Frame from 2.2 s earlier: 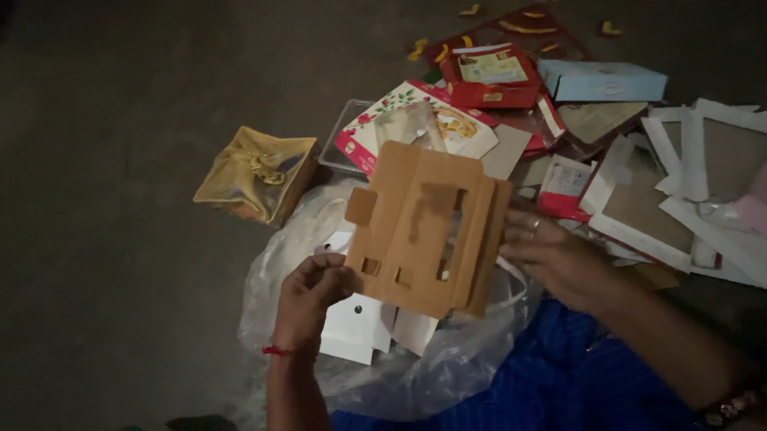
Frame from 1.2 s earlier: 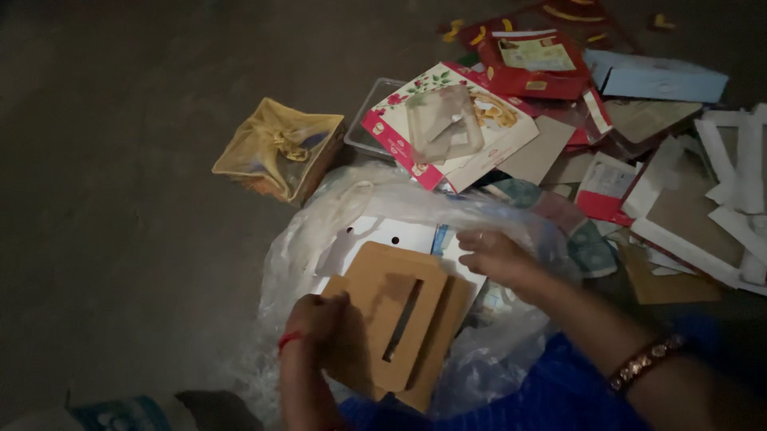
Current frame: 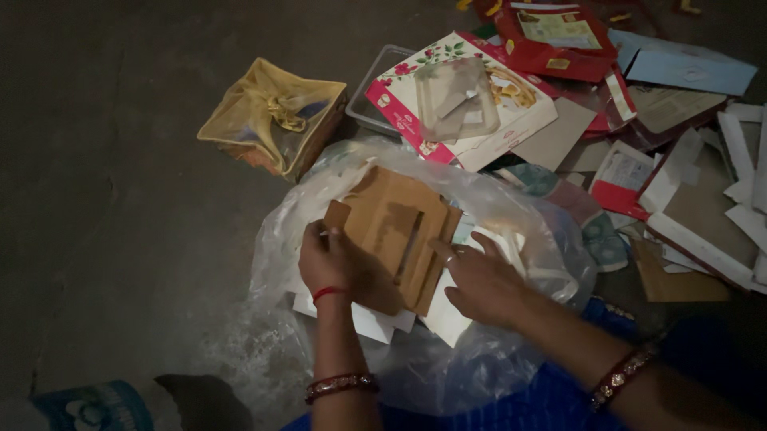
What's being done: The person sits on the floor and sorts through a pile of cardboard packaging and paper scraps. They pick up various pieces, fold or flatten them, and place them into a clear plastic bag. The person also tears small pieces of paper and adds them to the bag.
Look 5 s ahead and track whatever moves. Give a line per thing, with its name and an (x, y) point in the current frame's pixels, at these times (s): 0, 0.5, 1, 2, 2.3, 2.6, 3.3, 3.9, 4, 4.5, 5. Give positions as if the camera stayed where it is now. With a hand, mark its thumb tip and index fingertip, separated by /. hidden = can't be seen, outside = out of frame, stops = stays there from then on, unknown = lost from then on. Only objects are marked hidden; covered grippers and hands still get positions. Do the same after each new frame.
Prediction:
flattened brown cardboard with cutouts: (395, 242) (399, 243) (401, 247) (400, 260) stops
flattened grey box with white flaps: (705, 206) (705, 206) (705, 206) (705, 206) (705, 206) (705, 206) (702, 204) (650, 221) (639, 223) (633, 225) (629, 225)
left hand: (335, 228)/(326, 222) (342, 233)/(332, 224) (380, 234)/(361, 218) (653, 200)/(640, 183) (651, 211)/(627, 187) (627, 209)/(607, 196) (647, 173)/(629, 175) (585, 196)/(569, 196) (564, 203)/(554, 205) (592, 209)/(583, 187) (593, 213)/(579, 198)
right hand: (451, 294)/(436, 236) (450, 345)/(440, 278) (445, 292)/(432, 255) (651, 207)/(655, 178) (668, 204)/(666, 180) (663, 206)/(662, 184) (666, 194)/(671, 170) (660, 206)/(672, 184) (660, 208)/(663, 189) (616, 217)/(642, 195) (617, 235)/(612, 202)

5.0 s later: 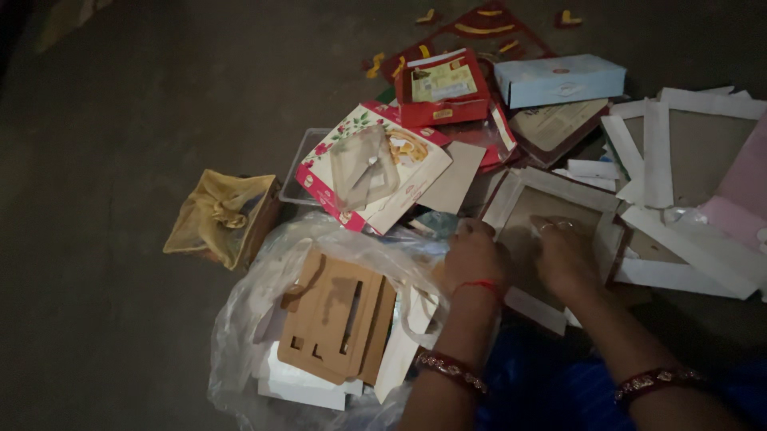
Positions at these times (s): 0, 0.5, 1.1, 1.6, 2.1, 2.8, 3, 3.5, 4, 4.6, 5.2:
flattened grey box with white flaps: (549, 243) (551, 244) (548, 245) (548, 245) (548, 245) (548, 245) (543, 244) (552, 242) (530, 208) (537, 177) (470, 175)
small white paper scrap: hidden (546, 245) (489, 235) (423, 255) (368, 300) hidden hidden hidden hidden hidden hidden
left hand: (497, 243)/(486, 230) (491, 250)/(477, 230) (481, 240)/(480, 227) (424, 263)/(421, 260) (377, 304)/(371, 295) (457, 247)/(448, 245) (468, 247)/(459, 241) (483, 255)/(472, 252) (472, 202)/(461, 201) (460, 196)/(455, 196) (400, 200)/(397, 198)
right hand: (544, 253)/(534, 221) (544, 259)/(544, 238) (499, 232)/(495, 219) (433, 258)/(431, 249) (415, 295)/(407, 277) (480, 231)/(474, 215) (511, 239)/(500, 225) (508, 247)/(503, 231) (513, 214)/(524, 185) (496, 243)/(559, 147) (501, 252)/(540, 171)

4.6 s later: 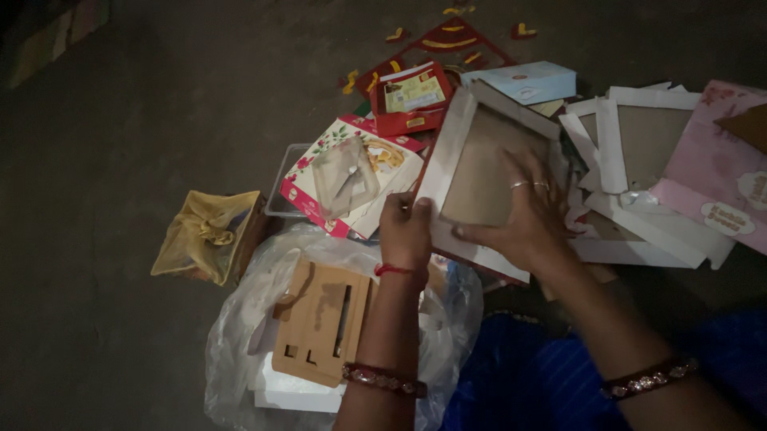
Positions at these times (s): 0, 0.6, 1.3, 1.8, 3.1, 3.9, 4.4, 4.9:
flattened grey box with white flaps: (491, 177) (432, 180) (354, 225) (279, 332) (329, 324) (358, 326) (347, 330) (329, 340)
left hand: (424, 199)/(421, 199) (369, 206)/(366, 205) (295, 281)/(297, 265) (226, 336)/(234, 316) (288, 296)/(285, 285) (329, 279)/(325, 260) (312, 264)/(301, 267) (315, 262)/(302, 260)
right hand: (459, 240)/(507, 149) (465, 249)/(495, 172) (415, 259)/(416, 230) (345, 350)/(337, 327) (352, 301)/(342, 238) (368, 281)/(364, 234) (366, 289)/(359, 237) (340, 306)/(327, 269)

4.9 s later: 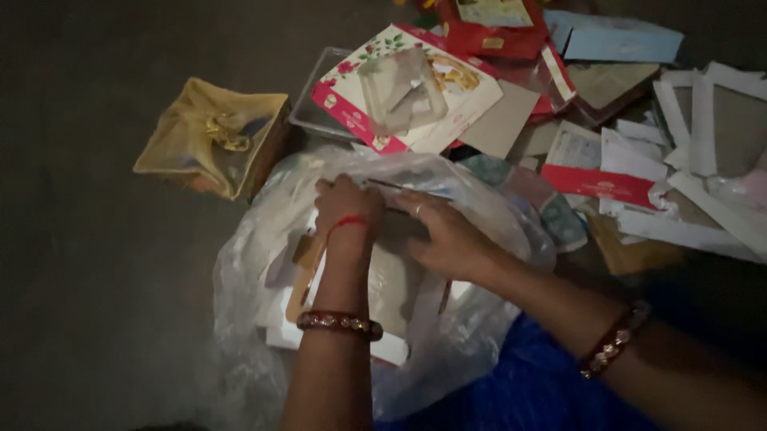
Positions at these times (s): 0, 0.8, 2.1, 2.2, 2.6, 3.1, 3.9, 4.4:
red and white cardboard strip: (599, 186) (583, 184) (579, 183) (578, 178) (567, 176) (506, 193) (344, 235) (321, 232)
left hand: (372, 190)/(350, 187) (562, 177)/(541, 142) (597, 184)/(568, 161) (584, 183)/(568, 156) (563, 176)/(548, 179) (464, 205)/(461, 201) (331, 261)/(331, 251) (315, 268)/(302, 250)
right hand: (408, 241)/(396, 198) (602, 195)/(603, 166) (608, 195)/(595, 176) (611, 197)/(597, 177) (613, 175)/(602, 164) (562, 199)/(554, 177) (395, 291)/(381, 261) (391, 287)/(375, 264)

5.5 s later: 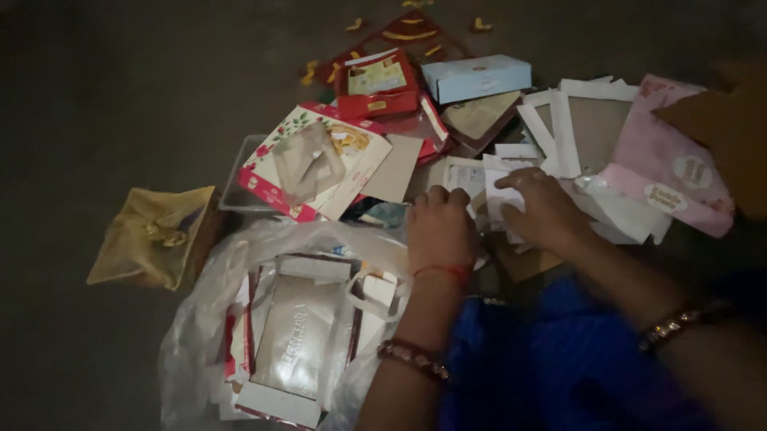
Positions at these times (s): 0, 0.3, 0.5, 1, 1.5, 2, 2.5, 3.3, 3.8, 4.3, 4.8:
crumpled white paper scrap: hidden hidden (537, 196) (499, 196) (500, 196) (488, 199) (498, 192) (496, 186) (493, 194) (486, 193) (480, 193)
left hand: (464, 218)/(463, 208) (500, 239)/(480, 214) (486, 227)/(480, 210) (491, 215)/(475, 186) (496, 212)/(485, 211) (478, 201)/(468, 194) (488, 192)/(489, 186) (476, 194)/(471, 180) (476, 195)/(481, 187) (476, 196)/(479, 185) (471, 201)/(469, 197)
right hand: (507, 208)/(499, 184) (537, 221)/(516, 177) (542, 220)/(528, 203) (493, 203)/(487, 191) (499, 191)/(491, 180) (492, 210)/(484, 203) (494, 197)/(481, 191) (486, 198)/(477, 190) (483, 200)/(476, 196) stops

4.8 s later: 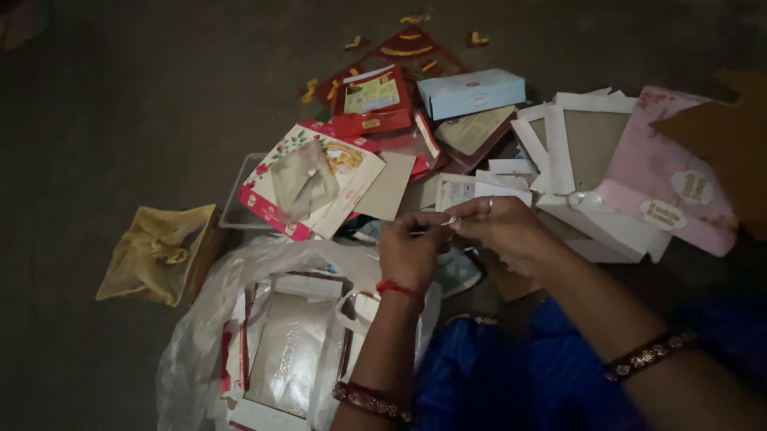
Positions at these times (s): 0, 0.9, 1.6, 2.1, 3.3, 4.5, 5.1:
crumpled white paper scrap: (448, 223) (428, 227) (420, 217) (422, 222) (422, 225) (409, 226) (416, 223)
left hand: (445, 227)/(445, 222) (424, 230)/(425, 222) (421, 226)/(416, 210) (414, 227)/(409, 209) (412, 227)/(415, 224) (405, 224)/(402, 221) (416, 228)/(419, 215)
right hand: (455, 224)/(450, 218) (440, 218)/(433, 222) (435, 228)/(432, 218) (431, 221)/(424, 218) (433, 224)/(431, 220) (429, 219)/(419, 215) (430, 222)/(425, 224)

